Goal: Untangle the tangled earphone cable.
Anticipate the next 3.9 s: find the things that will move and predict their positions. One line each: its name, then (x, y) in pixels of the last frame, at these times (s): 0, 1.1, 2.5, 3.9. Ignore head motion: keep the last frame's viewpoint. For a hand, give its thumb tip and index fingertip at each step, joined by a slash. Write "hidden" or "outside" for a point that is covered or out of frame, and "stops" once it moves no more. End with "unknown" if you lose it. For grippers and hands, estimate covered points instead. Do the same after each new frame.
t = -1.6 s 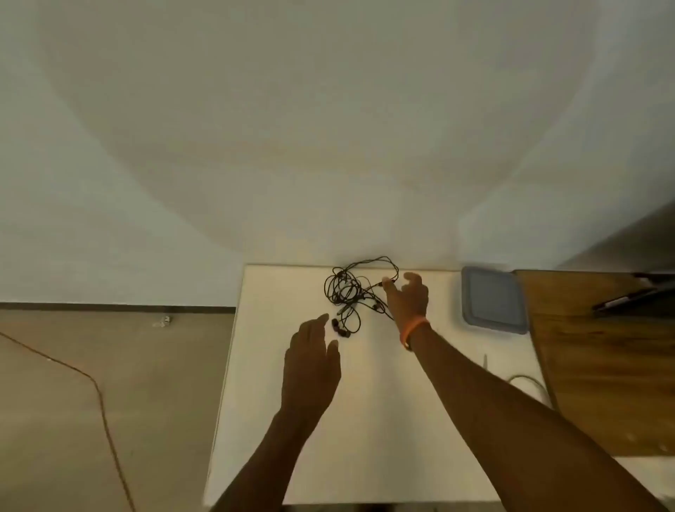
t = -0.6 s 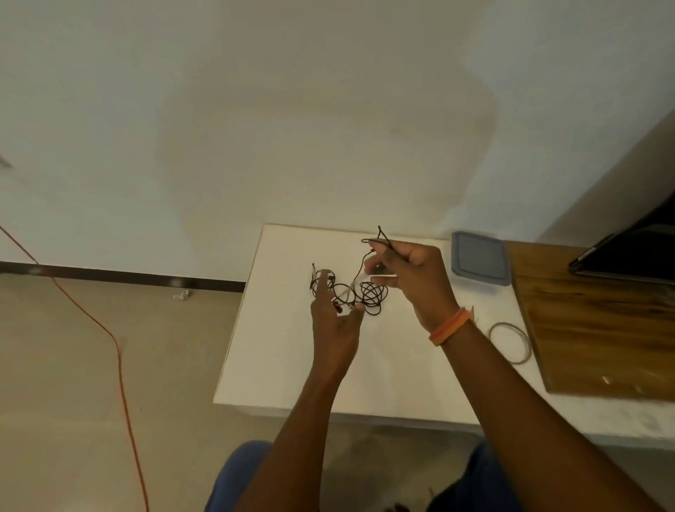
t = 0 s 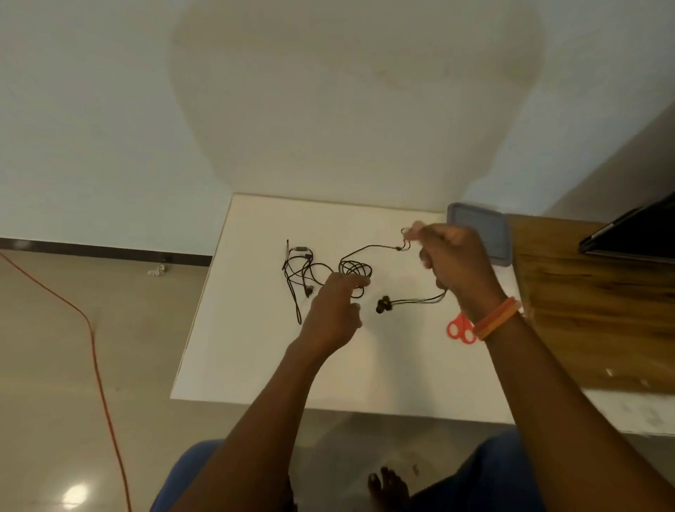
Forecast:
black wired earphones: (361, 266) (350, 281) (392, 276) (393, 275)
left hand: (354, 305)/(369, 281) (328, 266)/(333, 282) (348, 321)/(358, 320) (347, 303)/(349, 313)
right hand: (418, 222)/(407, 242) (389, 279)/(382, 282) (448, 242)/(433, 248) (445, 240)/(433, 245)

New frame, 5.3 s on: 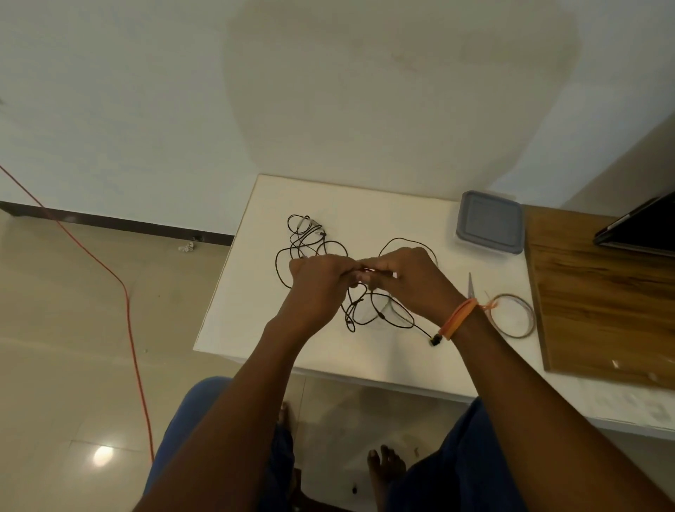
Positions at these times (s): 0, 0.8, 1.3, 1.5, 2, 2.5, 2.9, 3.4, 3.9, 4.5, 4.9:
black wired earphones: (378, 298) (380, 290) (374, 296) (376, 293) (378, 291) (380, 298) (380, 292) (386, 289) (384, 290) (396, 273) (400, 287)
left hand: (359, 267)/(364, 279) (343, 265)/(354, 268) (346, 259)/(358, 252) (339, 243)/(344, 240) (293, 269)/(301, 262) (350, 236)/(367, 262) (365, 280)/(375, 267) (308, 281)/(315, 268) (345, 243)/(337, 251) (336, 261)/(342, 265) (358, 262)/(366, 266)
right hand: (358, 277)/(351, 270) (386, 274)/(376, 244) (378, 253)/(373, 259) (390, 248)/(386, 256) (398, 250)/(395, 264) (372, 259)/(369, 269) (394, 241)/(387, 250) (397, 227)/(385, 233) (390, 234)/(380, 238) (431, 219)/(424, 227) (377, 257)/(370, 230)

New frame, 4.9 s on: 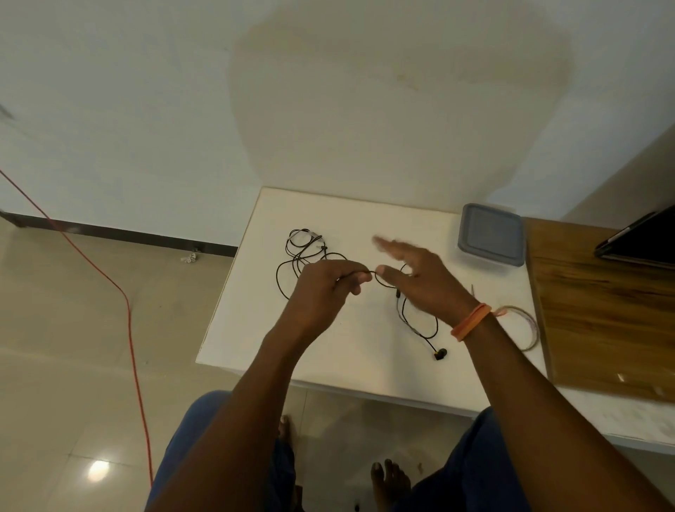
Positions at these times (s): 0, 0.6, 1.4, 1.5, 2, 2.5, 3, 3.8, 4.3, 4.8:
black wired earphones: (403, 300) (407, 294) (414, 318) (412, 327) (409, 274) (401, 326) (404, 314) (393, 286) (392, 291) (395, 263)
left hand: (361, 274)/(369, 279) (353, 274)/(365, 285) (402, 281)/(428, 263) (393, 274)/(402, 235) (338, 282)/(334, 203) (376, 282)/(378, 279) (383, 267)/(396, 303) (298, 252)/(347, 282) (375, 271)/(381, 260) (311, 231)/(311, 230)
right hand: (380, 269)/(372, 243) (413, 252)/(407, 259) (399, 247)/(387, 252) (385, 264)/(376, 269) (353, 291)/(347, 301) (387, 284)/(376, 289) (395, 291)/(389, 282) (404, 244)/(399, 238) (386, 263)/(378, 256) (415, 264)/(415, 264)

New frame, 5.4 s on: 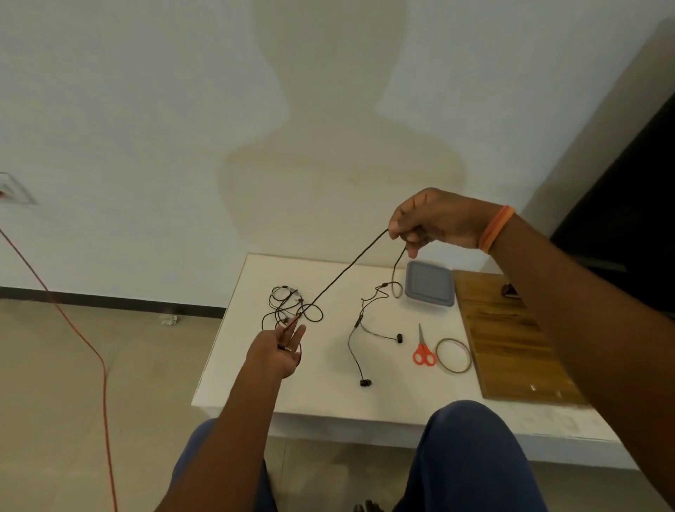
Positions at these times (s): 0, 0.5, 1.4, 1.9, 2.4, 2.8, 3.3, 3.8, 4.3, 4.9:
black wired earphones: (369, 290) (389, 254) (378, 268) (348, 180) (392, 288) (410, 325) (393, 191) (387, 217) (372, 284) (378, 234)
left hand: (284, 336)/(292, 321) (302, 288)/(315, 318) (355, 265)/(343, 241) (303, 222)/(315, 225) (355, 219)/(359, 226) (364, 226)/(364, 210) (315, 174)/(320, 171) (294, 239)/(300, 242) (367, 262)/(355, 231) (296, 241)/(306, 245)
right hand: (392, 229)/(393, 239) (382, 139)/(384, 151) (388, 104)/(389, 116) (462, 196)/(451, 215) (359, 204)/(347, 189) (372, 211)/(368, 214) (411, 194)/(407, 203) (430, 216)/(424, 225) (389, 229)/(389, 236) (451, 232)/(447, 237)

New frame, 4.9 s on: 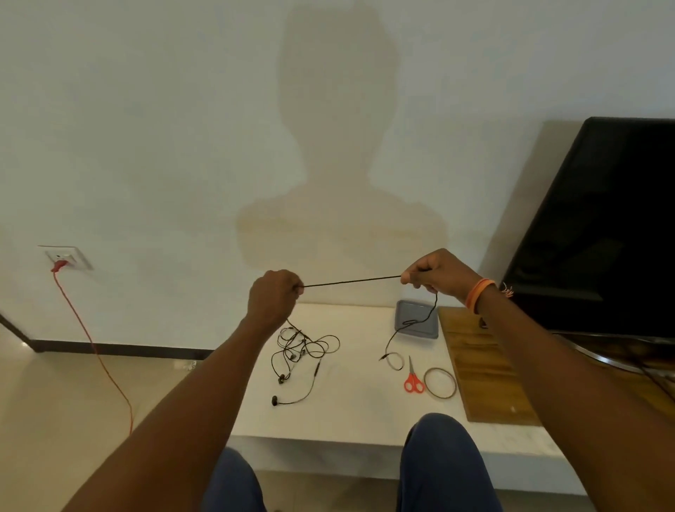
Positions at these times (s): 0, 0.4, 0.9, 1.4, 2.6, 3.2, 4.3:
black wired earphones: (353, 281) (359, 296) (364, 274) (358, 290) (370, 260) (368, 253) (369, 310)
left hand: (294, 289)/(302, 292) (357, 300)/(343, 268) (346, 269)/(351, 274) (313, 279)/(317, 281) (350, 255)/(354, 260) (345, 282)/(343, 282) (387, 264)/(366, 271)
right hand: (404, 277)/(403, 281) (381, 278)/(382, 283) (380, 279)/(381, 285) (404, 288)/(403, 294) (385, 267)/(384, 272) (398, 269)/(395, 273) (394, 260)/(390, 269)

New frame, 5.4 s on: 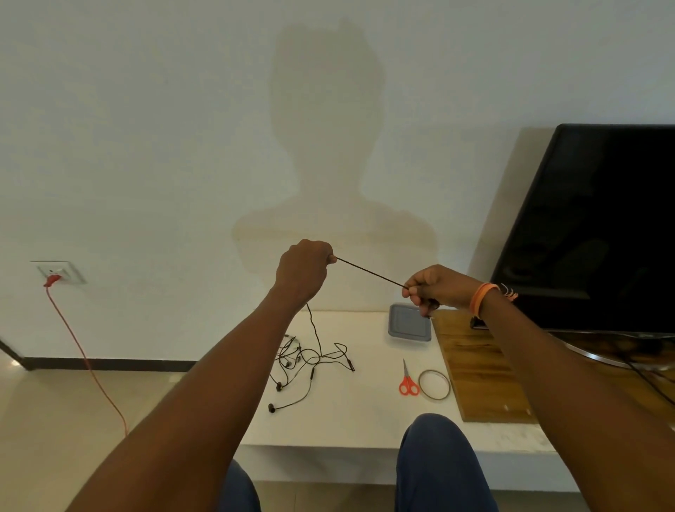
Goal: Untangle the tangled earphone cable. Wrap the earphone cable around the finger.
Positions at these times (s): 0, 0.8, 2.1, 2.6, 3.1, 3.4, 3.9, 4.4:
black wired earphones: (359, 268) (364, 271) (338, 354) (333, 348) (328, 346) (320, 348) (333, 358) (323, 352)
left hand: (322, 255)/(328, 258) (322, 290)/(322, 299) (347, 374)/(344, 364) (343, 363)/(342, 370) (356, 358)/(362, 364) (343, 358)/(344, 326) (314, 363)/(315, 331) (339, 349)/(361, 380)
right hand: (413, 290)/(407, 298) (428, 306)/(420, 312) (340, 368)/(336, 368) (340, 354)/(339, 355) (341, 354)/(335, 352) (339, 362)/(336, 371) (328, 381)/(325, 387) (340, 359)/(341, 359)

